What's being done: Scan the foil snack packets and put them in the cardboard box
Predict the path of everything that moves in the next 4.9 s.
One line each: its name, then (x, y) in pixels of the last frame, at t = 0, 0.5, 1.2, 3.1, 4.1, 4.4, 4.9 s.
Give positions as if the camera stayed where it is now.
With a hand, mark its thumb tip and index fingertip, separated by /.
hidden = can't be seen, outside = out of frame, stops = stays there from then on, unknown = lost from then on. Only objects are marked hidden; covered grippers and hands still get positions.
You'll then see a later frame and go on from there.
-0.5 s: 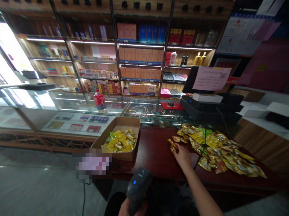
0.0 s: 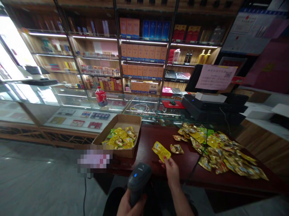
handheld barcode scanner: hidden (137, 176) (137, 177) hidden (149, 171) (148, 172) (150, 168)
gold foil snack packet: (177, 149) (177, 149) (177, 149) (170, 149) (166, 149) stops
right hand: (164, 156)/(163, 154) (164, 158)/(163, 156) (164, 159)/(161, 159) (165, 152)/(173, 143) unknown

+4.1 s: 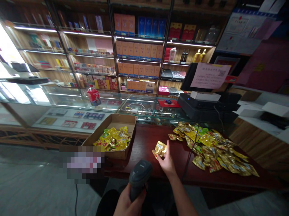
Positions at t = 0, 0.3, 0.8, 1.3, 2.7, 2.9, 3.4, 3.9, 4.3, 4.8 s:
handheld barcode scanner: (140, 175) (139, 176) (142, 172) hidden (129, 183) (132, 183) (138, 184) (141, 180) (136, 183) (134, 179)
gold foil snack packet: (175, 137) (175, 137) (175, 137) (175, 137) (173, 140) (170, 142) (158, 153) (167, 155) (156, 159) (156, 158)
left hand: (147, 189)/(143, 187) (146, 188)/(143, 186) (149, 183)/(146, 182) unknown

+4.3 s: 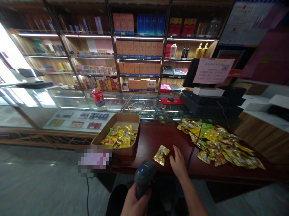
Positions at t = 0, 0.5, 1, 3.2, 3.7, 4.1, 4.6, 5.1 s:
handheld barcode scanner: (144, 175) (142, 172) (143, 171) hidden hidden (147, 179) (152, 178) (151, 178)
gold foil snack packet: hidden hidden hidden (181, 127) (171, 144) (171, 146) (165, 151) (164, 152)
left hand: (153, 189)/(150, 185) (151, 183)/(147, 183) (152, 182)/(148, 184) unknown
right hand: (170, 156)/(172, 146) (159, 158)/(167, 149) (159, 159)/(167, 149) (180, 132)/(180, 127) (174, 143)/(177, 136) (169, 146)/(175, 140) (172, 147)/(175, 147) (171, 147)/(174, 147)

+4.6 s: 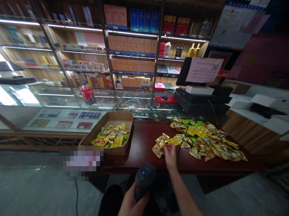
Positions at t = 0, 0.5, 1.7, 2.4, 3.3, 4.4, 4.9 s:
handheld barcode scanner: (144, 178) (144, 177) (134, 178) (140, 180) (141, 180) (136, 177) (134, 176)
gold foil snack packet: (163, 139) (163, 139) (160, 140) (156, 147) (153, 149) (155, 155) (151, 140)
left hand: (151, 190)/(148, 185) (151, 189)/(148, 187) (142, 190)/(138, 185) (143, 193)/(143, 186) (144, 194)/(144, 183) (144, 189)/(141, 194) (140, 187)/(138, 187)
right hand: (165, 145)/(168, 145) (165, 145)/(168, 145) (160, 139)/(163, 135) (157, 144)/(160, 139) (155, 145)/(157, 140) (158, 158)/(157, 155) (153, 139)/(151, 140)

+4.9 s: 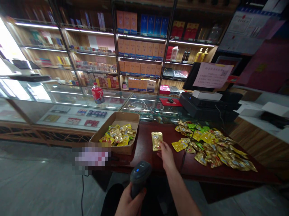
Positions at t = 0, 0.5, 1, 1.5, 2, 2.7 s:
handheld barcode scanner: (140, 175) (137, 173) (140, 175) (144, 172) (145, 172) (148, 165)
yellow foil snack packet: (180, 145) (170, 148) (161, 152) stops
left hand: (147, 186)/(144, 186) (145, 185)/(143, 186) (148, 187)/(145, 186) (151, 184)/(148, 185) (152, 184)/(148, 188) (154, 176)/(150, 179)
right hand: (159, 140)/(157, 141) (168, 142)/(173, 138) (161, 152)/(167, 145) stops

